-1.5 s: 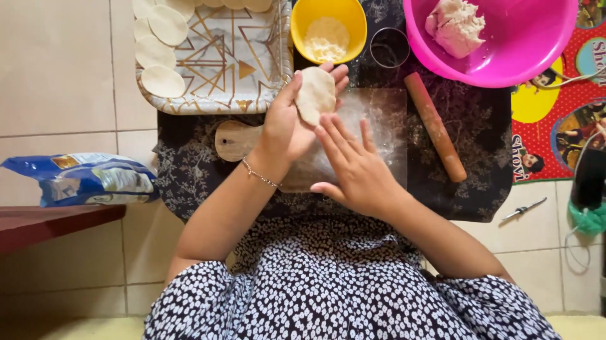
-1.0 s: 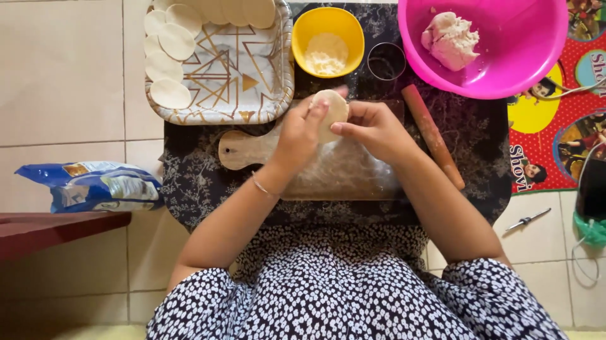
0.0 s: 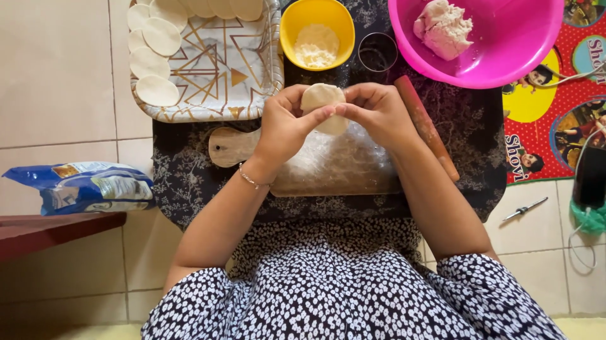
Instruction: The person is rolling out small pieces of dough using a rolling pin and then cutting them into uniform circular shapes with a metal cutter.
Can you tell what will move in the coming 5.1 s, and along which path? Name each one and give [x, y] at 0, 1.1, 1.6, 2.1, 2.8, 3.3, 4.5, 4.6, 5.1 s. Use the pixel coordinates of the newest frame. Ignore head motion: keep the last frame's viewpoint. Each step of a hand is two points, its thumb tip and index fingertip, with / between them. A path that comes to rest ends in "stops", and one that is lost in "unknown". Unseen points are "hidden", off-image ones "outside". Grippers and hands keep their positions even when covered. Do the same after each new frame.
flattened oval piece of dough: [325, 107] [331, 117] [334, 118] [337, 120] [334, 114] [334, 110] [342, 113] [340, 113] [339, 105]
left hand: [334, 109]/[324, 92] [335, 106]/[335, 98] [332, 105]/[338, 97] [340, 114]/[339, 104] [332, 110]/[330, 99] [332, 114]/[327, 101] [332, 108]/[332, 99] [333, 109]/[331, 102] [331, 111]/[327, 81]
right hand: [331, 110]/[335, 102] [335, 106]/[342, 104] [338, 105]/[345, 107] [339, 100]/[344, 99] [333, 114]/[338, 99] [331, 113]/[338, 101] [339, 118]/[340, 110] [338, 117]/[340, 110] [336, 107]/[342, 98]

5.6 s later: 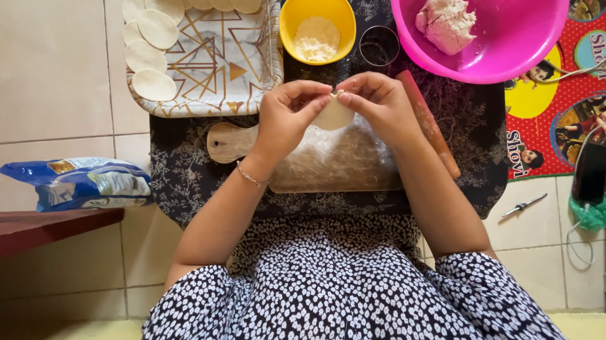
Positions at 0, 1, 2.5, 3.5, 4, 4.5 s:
left hand: [330, 101]/[330, 89] [329, 102]/[327, 86] [333, 112]/[330, 86] [333, 116]/[334, 103] [333, 112]/[331, 101] [330, 103]/[330, 99]
right hand: [334, 99]/[337, 88] [332, 104]/[335, 98] [337, 102]/[339, 100] [333, 110]/[336, 101] [329, 112]/[332, 100] [328, 116]/[333, 100]

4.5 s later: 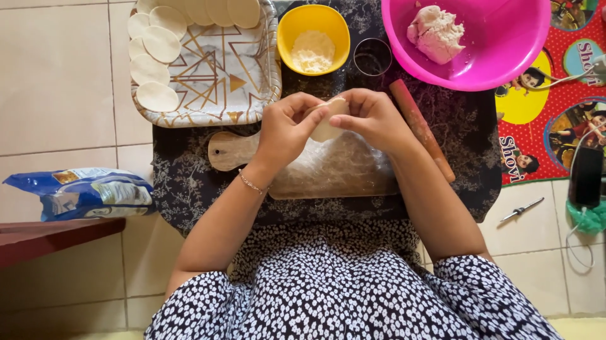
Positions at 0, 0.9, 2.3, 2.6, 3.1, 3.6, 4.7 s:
right hand: [325, 124]/[329, 109] [333, 119]/[338, 113] [331, 113]/[334, 112] [333, 122]/[339, 110] [332, 122]/[335, 101] [333, 121]/[335, 107] [335, 116]/[333, 89]

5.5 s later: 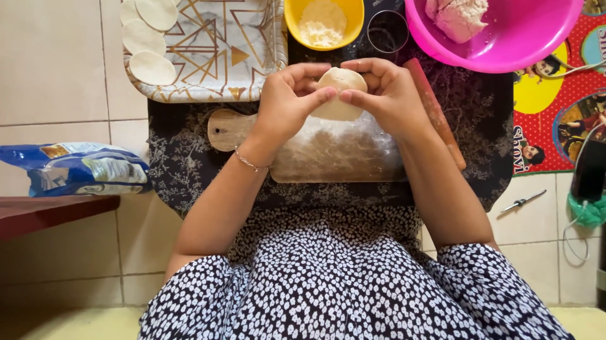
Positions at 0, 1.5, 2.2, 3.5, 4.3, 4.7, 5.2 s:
flattened oval piece of dough: [339, 94] [359, 117] [350, 118] [342, 125] stops
wooden rolling pin: [436, 114] [437, 109] [434, 112] [326, 93] [340, 100] stops
left hand: [333, 94]/[329, 68] [373, 158]/[357, 110] [376, 156]/[365, 103] [259, 107]/[270, 95] [275, 108]/[284, 100] stops
right hand: [344, 98]/[345, 66] [427, 126]/[450, 113] [427, 134]/[444, 118] [455, 50]/[451, 48] [457, 23]/[463, 15] [467, 1]/[470, 10] outside

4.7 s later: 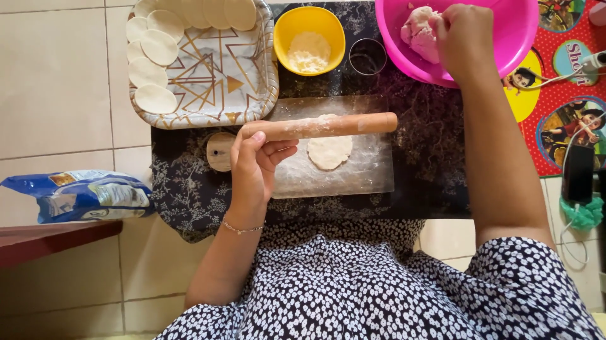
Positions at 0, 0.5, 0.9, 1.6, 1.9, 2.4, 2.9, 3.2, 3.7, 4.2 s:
wooden rolling pin: [318, 127] [319, 128] [316, 128] [321, 133] [322, 136] [324, 155] [328, 171] stops
left hand: [260, 135]/[269, 126] [261, 136]/[269, 126] [264, 136]/[269, 124] [281, 137]/[289, 127] [305, 146]/[285, 110] [300, 186]/[292, 151] [307, 204]/[297, 170] [302, 199]/[298, 167] [296, 175]/[297, 159] [268, 141]/[275, 122]
right hand: [438, 20]/[442, 28] outside/[453, 12] [448, 2]/[455, 4] [363, 125]/[356, 110] [357, 124]/[354, 92] [353, 157]/[356, 126] [354, 179]/[358, 147] [352, 193]/[363, 148] [365, 142]/[369, 113] [403, 128]/[406, 114]

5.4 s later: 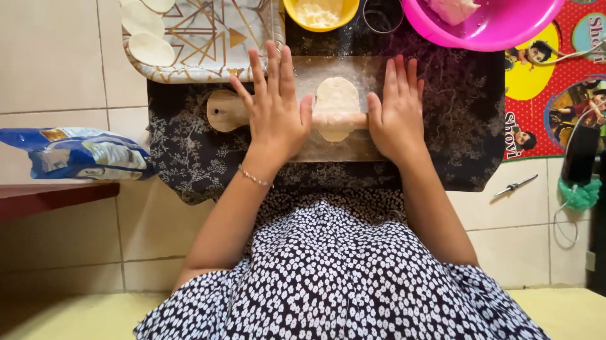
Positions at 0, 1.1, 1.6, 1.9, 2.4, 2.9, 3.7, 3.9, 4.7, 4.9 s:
wooden rolling pin: [338, 121] [337, 123] [339, 128] [339, 128] [341, 133] [341, 154] [339, 117] [338, 111] [338, 107] [339, 120]
left hand: [309, 93]/[283, 47] [304, 89]/[275, 38] [312, 94]/[281, 52] [312, 99]/[283, 57] [308, 110]/[292, 65] [312, 152]/[302, 111] [317, 63]/[289, 28] [309, 49]/[280, 17] [316, 46]/[281, 9] [318, 74]/[286, 38]
right hand: [373, 95]/[392, 62] [366, 94]/[389, 60] [374, 102]/[397, 71] [372, 104]/[391, 73] [372, 109]/[384, 85] [371, 155]/[378, 122] [384, 71]/[395, 56] [384, 63]/[397, 55] [380, 60]/[396, 42] [379, 80]/[397, 58]

